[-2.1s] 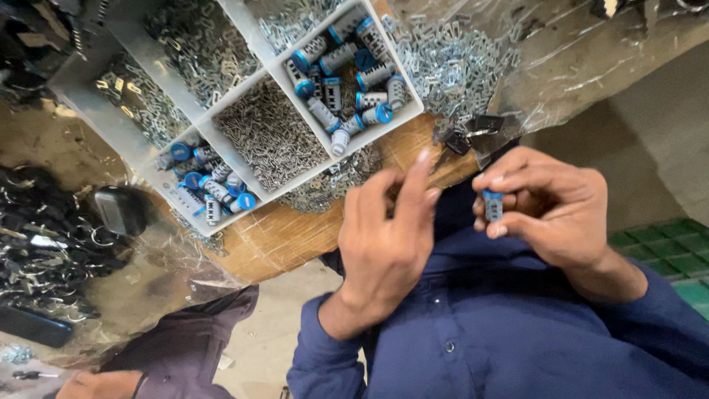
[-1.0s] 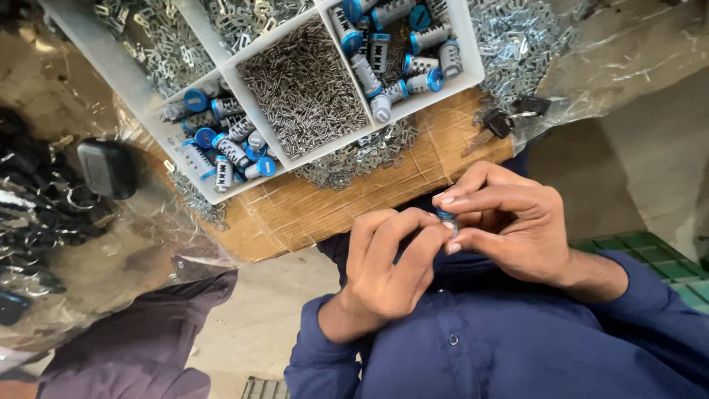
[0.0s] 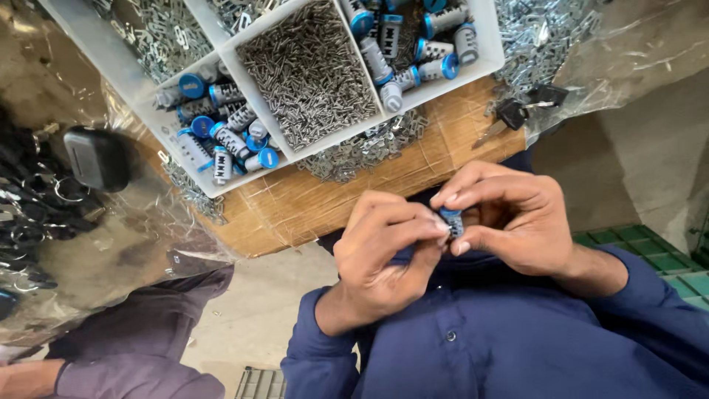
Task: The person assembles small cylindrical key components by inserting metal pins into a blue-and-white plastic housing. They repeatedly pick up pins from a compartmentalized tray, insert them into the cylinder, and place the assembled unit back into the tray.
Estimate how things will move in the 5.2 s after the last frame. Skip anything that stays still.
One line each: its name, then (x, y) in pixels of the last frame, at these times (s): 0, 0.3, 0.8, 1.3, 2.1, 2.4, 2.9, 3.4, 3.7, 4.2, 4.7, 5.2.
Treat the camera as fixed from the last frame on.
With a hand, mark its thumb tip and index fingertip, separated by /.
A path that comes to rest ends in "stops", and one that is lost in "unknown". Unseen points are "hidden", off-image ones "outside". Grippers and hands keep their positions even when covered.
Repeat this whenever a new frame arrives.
grey lock cylinder with blue cap: (452, 222) (444, 229) (528, 209) (520, 206) (515, 212) (452, 213) (386, 268) (355, 264) (371, 240) (375, 239) (371, 228) (365, 261)
left hand: (435, 236)/(429, 230) (428, 235)/(436, 225) (488, 176)/(501, 136) (458, 175)/(494, 137) (441, 192)/(450, 174) (401, 234)/(403, 226) (387, 289)/(373, 242) (272, 220)/(227, 206) (286, 225)/(233, 206) (289, 238)/(279, 239) (346, 252)/(333, 261) (351, 260)/(326, 238)
right hand: (455, 240)/(450, 206) (455, 244)/(445, 212) (527, 225)/(533, 186) (522, 224)/(528, 186) (514, 231)/(519, 192) (457, 230)/(453, 192) (411, 286)/(389, 268) (370, 278)/(345, 259) (385, 258)/(362, 230) (386, 252)/(368, 227) (384, 243)/(366, 215) (381, 271)/(359, 250)

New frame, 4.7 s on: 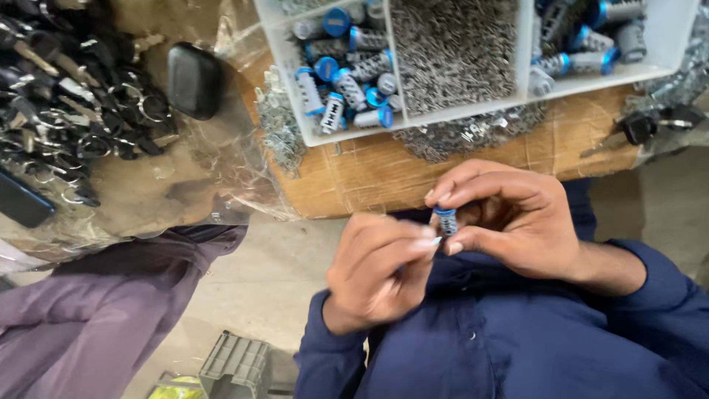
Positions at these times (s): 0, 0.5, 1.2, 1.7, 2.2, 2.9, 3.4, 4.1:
grey lock cylinder with blue cap: (446, 221) (433, 253) (444, 224) (473, 230) (525, 220) (610, 204) (538, 230) (540, 259)
pair of black-headed keys on a ring: (650, 125) (650, 125) (650, 125) (650, 125) (650, 125) (415, 204) (458, 239) (510, 253)
left hand: (426, 238)/(418, 243) (429, 247)/(409, 219) (395, 224)/(402, 228) (464, 238)/(468, 242) (548, 274)/(526, 224) (474, 212)/(459, 153) (482, 238)/(479, 217) (511, 278)/(518, 272)
right hand: (455, 239)/(447, 206) (446, 267)/(431, 240) (450, 244)/(443, 209) (479, 251)/(477, 213) (530, 283)/(519, 248) (653, 228)/(645, 203) (534, 229)/(551, 214) (533, 252)/(543, 252)

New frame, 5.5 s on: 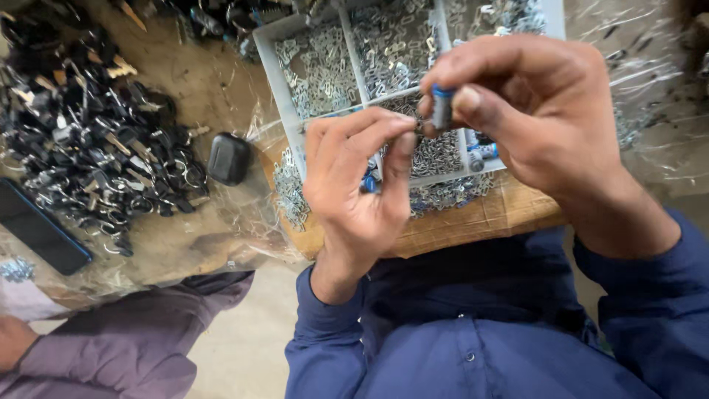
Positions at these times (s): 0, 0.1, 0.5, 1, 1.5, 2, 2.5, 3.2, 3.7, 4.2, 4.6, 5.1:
grey lock cylinder with blue cap: (442, 106) (441, 107) (441, 115) (436, 134) (431, 135) (434, 140) (435, 137) (435, 138) (431, 147) (437, 142) (434, 149) (439, 150)
left hand: (412, 132)/(402, 126) (413, 134)/(403, 127) (413, 140)/(400, 129) (414, 153)/(400, 142) (417, 153)/(395, 151) (417, 152)/(394, 148) (416, 154)/(394, 149) (413, 151)/(388, 146) (415, 160)/(387, 159) (414, 159)/(387, 156) (415, 163)/(387, 163) (422, 163)/(395, 157)
right hand: (459, 104)/(447, 78) (447, 133)/(445, 84) (442, 136)/(446, 95) (439, 147)/(440, 111) (434, 151)/(433, 112) (437, 150)/(439, 119) (438, 145)/(444, 109) (435, 152)/(447, 115) (435, 156)/(427, 129) (434, 151)/(447, 118) (437, 156)/(440, 129) (437, 156)/(441, 129)

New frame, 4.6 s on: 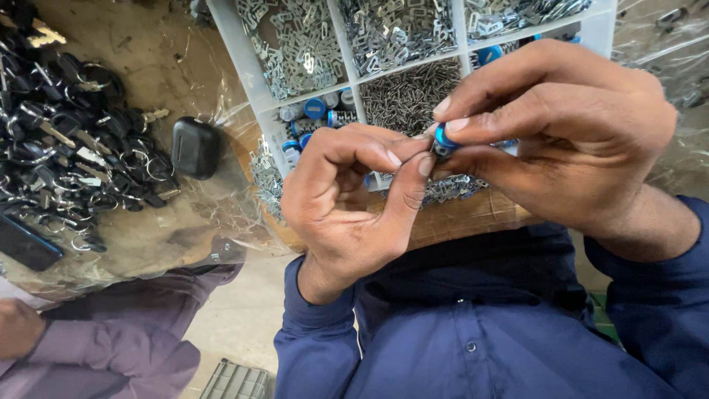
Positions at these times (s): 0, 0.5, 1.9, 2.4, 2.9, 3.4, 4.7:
grey lock cylinder with blue cap: (444, 142) (451, 144) (462, 107) (466, 109) (460, 127) (452, 130) (465, 106)
left hand: (421, 162)/(386, 164) (430, 164)/(397, 158) (432, 128)/(422, 117) (429, 123)/(421, 116) (436, 142)/(422, 138) (433, 143)/(411, 145) (430, 137)/(388, 122)
right hand: (448, 152)/(455, 122) (449, 154)/(456, 123) (463, 112)/(466, 77) (463, 127)/(475, 86) (457, 137)/(478, 106) (456, 143)/(455, 116) (461, 122)/(483, 90)

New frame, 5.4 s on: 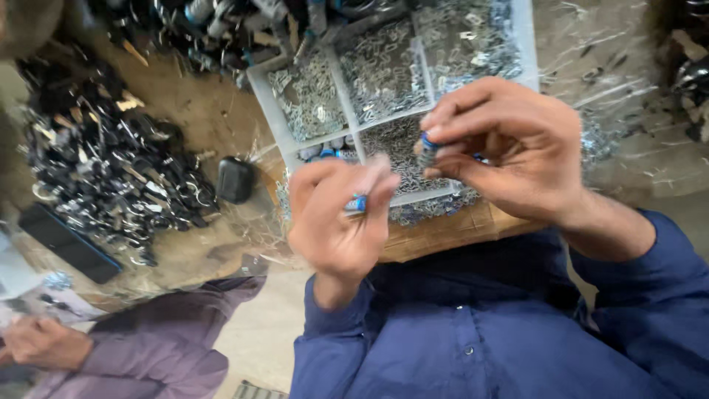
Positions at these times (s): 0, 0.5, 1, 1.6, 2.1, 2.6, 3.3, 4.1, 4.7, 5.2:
grey lock cylinder with blue cap: (428, 150) (599, 268) (587, 269) outside (616, 260) (428, 297) (434, 295) (441, 282) (451, 310) (483, 290)
pair of square-headed black keys on a ring: hidden hidden hidden (621, 206) (580, 212) stops
right hand: (433, 158)/(434, 131) (591, 288)/(611, 260) (584, 286)/(600, 262) (689, 285)/outside (594, 282)/(632, 254) (435, 309)/(428, 292) (435, 309)/(431, 289) (445, 297)/(441, 271) (459, 324)/(455, 302) (484, 303)/(487, 278)

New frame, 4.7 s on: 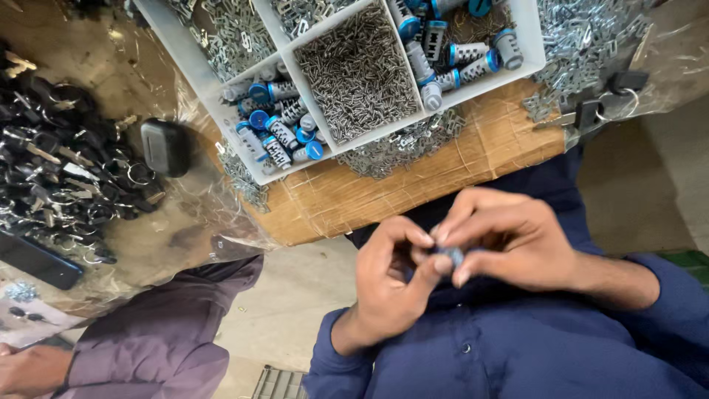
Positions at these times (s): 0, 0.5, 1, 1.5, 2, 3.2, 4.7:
grey lock cylinder with blue cap: (449, 256) (484, 227) (479, 220) (555, 222) (493, 210) (462, 238) (481, 212)
left hand: (445, 251)/(427, 229) (398, 222)/(407, 206) (457, 244)/(483, 232) (500, 165)/(500, 132) (400, 196)/(404, 199) (448, 235)/(443, 219) (471, 227)/(484, 222)
right hand: (461, 271)/(452, 246) (487, 242)/(487, 212) (488, 242)/(485, 215) (548, 240)/(560, 205) (493, 231)/(495, 194) (469, 260)/(462, 229) (487, 230)/(486, 199)

